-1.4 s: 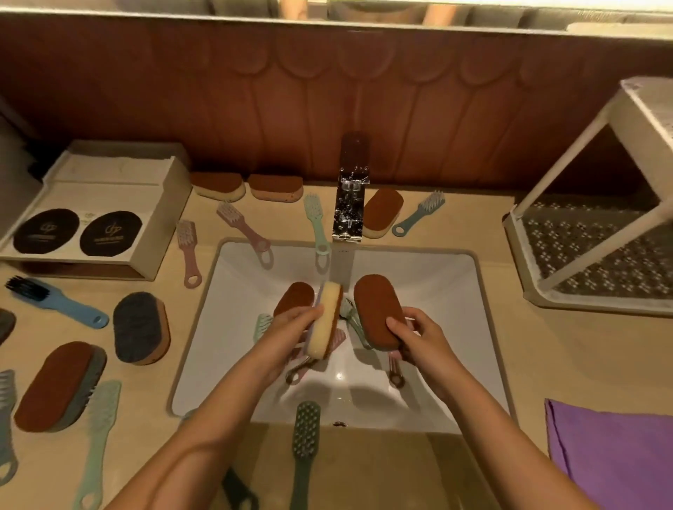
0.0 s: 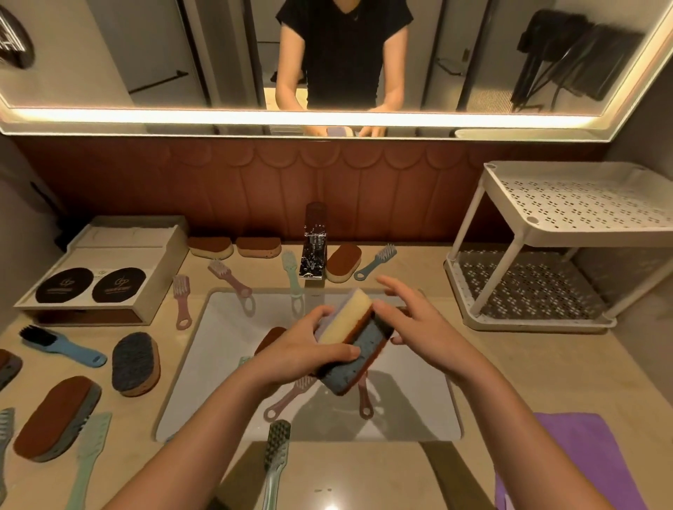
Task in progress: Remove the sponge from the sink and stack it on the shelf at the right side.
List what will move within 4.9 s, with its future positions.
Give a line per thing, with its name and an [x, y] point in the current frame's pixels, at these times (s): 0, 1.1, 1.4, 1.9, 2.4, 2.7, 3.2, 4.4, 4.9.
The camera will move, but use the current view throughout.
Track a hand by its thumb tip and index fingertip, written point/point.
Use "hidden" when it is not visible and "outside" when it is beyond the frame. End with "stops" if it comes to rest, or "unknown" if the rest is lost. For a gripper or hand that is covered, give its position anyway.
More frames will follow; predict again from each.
yellow oval sponge: [345, 319] [452, 169] [515, 141] [535, 159] [523, 160] stops
blue oval sponge: [357, 352] [467, 198] [530, 164] [540, 183] [525, 180] [526, 181] [535, 178] stops
left hand: [362, 349]/[349, 312] [466, 205]/[448, 153] [532, 166]/[507, 122] [534, 179]/[510, 154] [524, 173]/[509, 156] [524, 178]/[504, 158] [481, 190]/[474, 190] [249, 257]/[242, 238] [262, 258]/[255, 230]
right hand: [372, 297]/[371, 268] [503, 157]/[477, 166] [563, 129]/[544, 141] [571, 149]/[566, 165] [554, 157]/[547, 166] [553, 158]/[570, 158] [493, 172]/[494, 175] [331, 270]/[339, 243] [328, 271]/[332, 251]

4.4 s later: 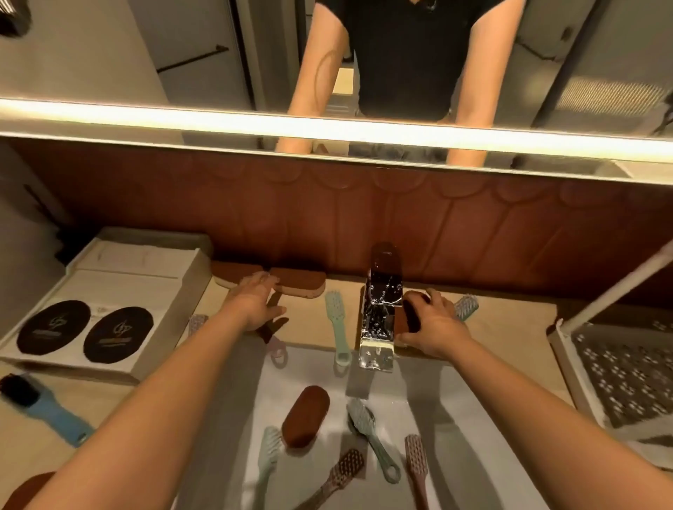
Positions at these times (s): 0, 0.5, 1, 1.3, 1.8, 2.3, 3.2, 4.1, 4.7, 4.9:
pink oval sponge: [299, 282] [304, 284] [303, 281] [311, 332] [350, 401] [389, 448] [431, 422] [620, 285] outside outside
yellow oval sponge: [410, 314] [407, 315] [430, 321] [462, 352] [437, 426] [444, 466] [444, 474] [607, 339] outside outside
left hand: [286, 304]/[278, 274] [301, 299]/[294, 260] [314, 302]/[288, 280] [328, 348]/[300, 341] [341, 404]/[349, 396] [412, 476]/[403, 451] outside/[508, 442] outside outside outside
right hand: [395, 337]/[406, 294] [387, 332]/[393, 300] [413, 330]/[431, 300] [460, 356]/[473, 334] [440, 471]/[477, 386] outside/[509, 448] [536, 463]/[506, 367] outside outside outside

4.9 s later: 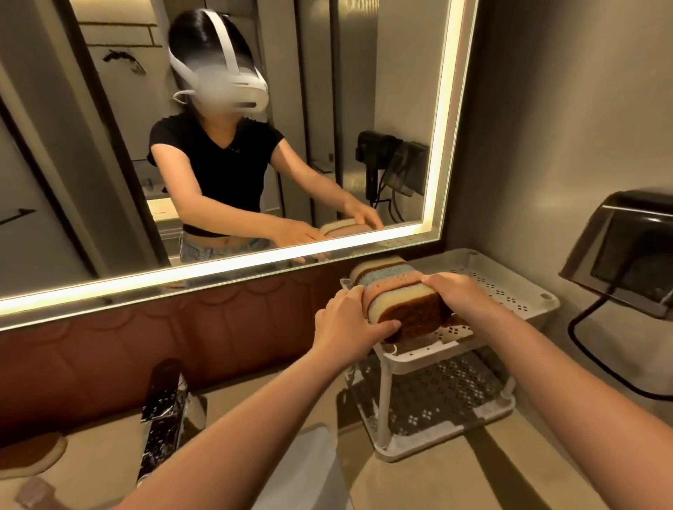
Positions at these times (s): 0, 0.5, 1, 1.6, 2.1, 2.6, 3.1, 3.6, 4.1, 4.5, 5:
yellow oval sponge: [29, 454] [29, 454] [29, 454] [29, 454] [29, 454] [29, 454] [29, 454] [47, 451] [34, 446] outside outside
left hand: [400, 320]/[373, 291] [399, 314]/[374, 287] [401, 318]/[369, 280] [281, 372]/[283, 362] outside outside outside [39, 460]/[38, 421] [26, 460]/[20, 422] outside outside
right hand: [421, 272]/[418, 282] [423, 275]/[426, 284] [420, 274]/[429, 283] [311, 332]/[314, 329] outside outside outside outside outside outside/[84, 508] outside/[66, 499]

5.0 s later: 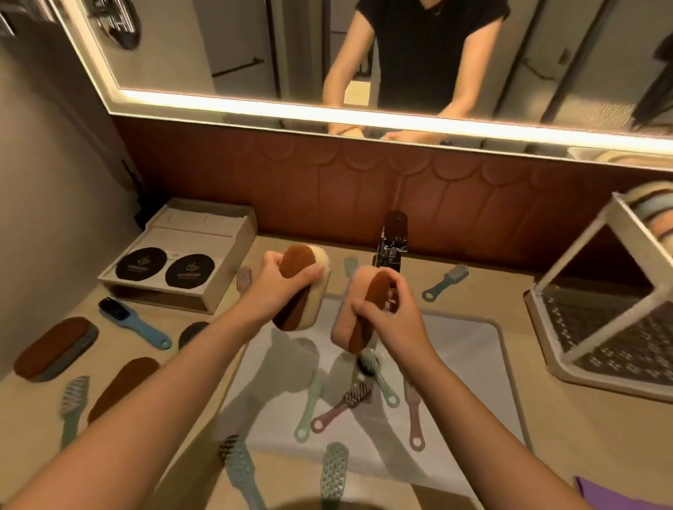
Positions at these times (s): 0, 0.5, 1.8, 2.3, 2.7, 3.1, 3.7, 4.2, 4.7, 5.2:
yellow oval sponge: [302, 286] [388, 317] [436, 319] [468, 318] [499, 273] [569, 232] outside outside outside outside
pink oval sponge: [361, 308] [441, 328] [461, 347] [464, 366] [501, 311] [574, 273] outside outside outside outside
left hand: [322, 264]/[296, 259] [394, 283]/[389, 286] [476, 329]/[447, 291] [493, 339]/[459, 282] [516, 340]/[481, 254] [545, 284]/[522, 234] outside outside outside outside
right hand: [354, 301]/[373, 267] [432, 310]/[456, 280] [519, 292]/[487, 273] [472, 298]/[464, 292] [515, 275]/[489, 284] [588, 245]/[543, 253] outside outside outside outside

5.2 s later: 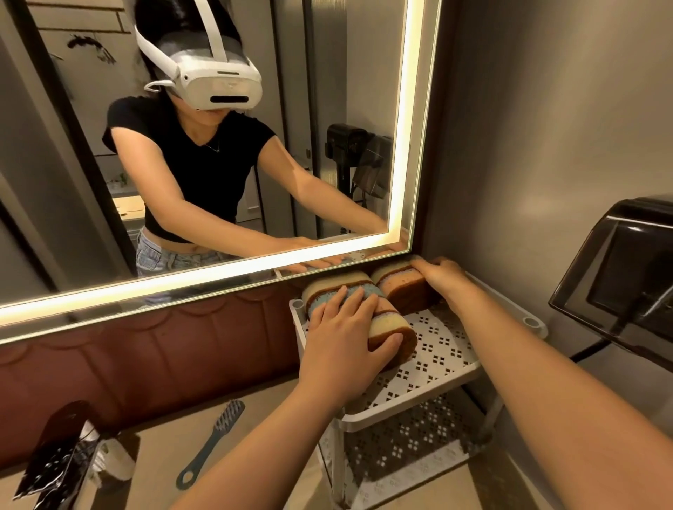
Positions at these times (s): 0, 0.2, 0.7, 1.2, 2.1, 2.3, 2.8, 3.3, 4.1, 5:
left hand: [400, 327]/[380, 283] [398, 325]/[377, 284] [366, 349]/[370, 339] outside unknown
right hand: [408, 253]/[421, 266] [413, 251]/[431, 261] [372, 287]/[378, 278] outside outside outside outside outside outside outside

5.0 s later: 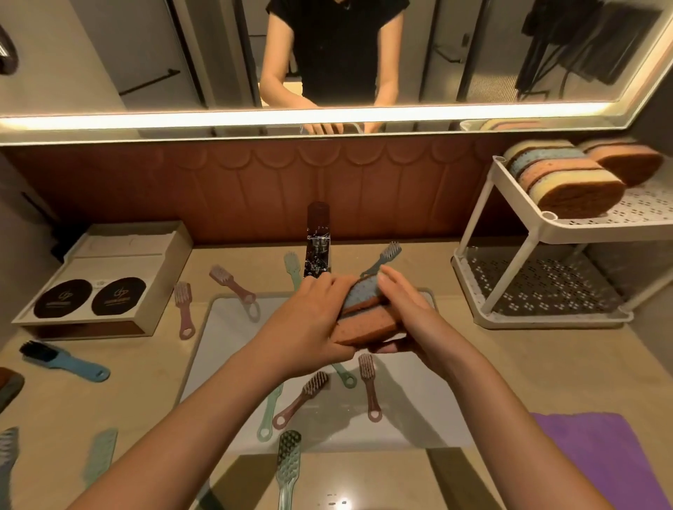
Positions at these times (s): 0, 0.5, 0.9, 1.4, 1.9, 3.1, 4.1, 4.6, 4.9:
blue oval sponge: [362, 294] [355, 288] [371, 273] [462, 190] [609, 102] [637, 165] [661, 153] stops
pink sponge with dark pad: [367, 326] [361, 320] [376, 307] [459, 231] [604, 147] [645, 194] [672, 182] stops
left hand: [362, 341]/[365, 274] [342, 281]/[339, 279] [356, 268]/[358, 272] [443, 183]/[435, 203] [614, 93]/[561, 120] [613, 176]/[605, 150] [630, 153]/[614, 155] [485, 245]/[470, 244] [352, 301]/[348, 292]
right hand: [375, 274]/[369, 267] [374, 276]/[370, 278] [394, 260]/[383, 269] [494, 180]/[473, 182] [644, 98]/[629, 93] [666, 158]/[660, 172] [645, 134]/[641, 142] [509, 229]/[499, 221] [384, 294]/[382, 289]

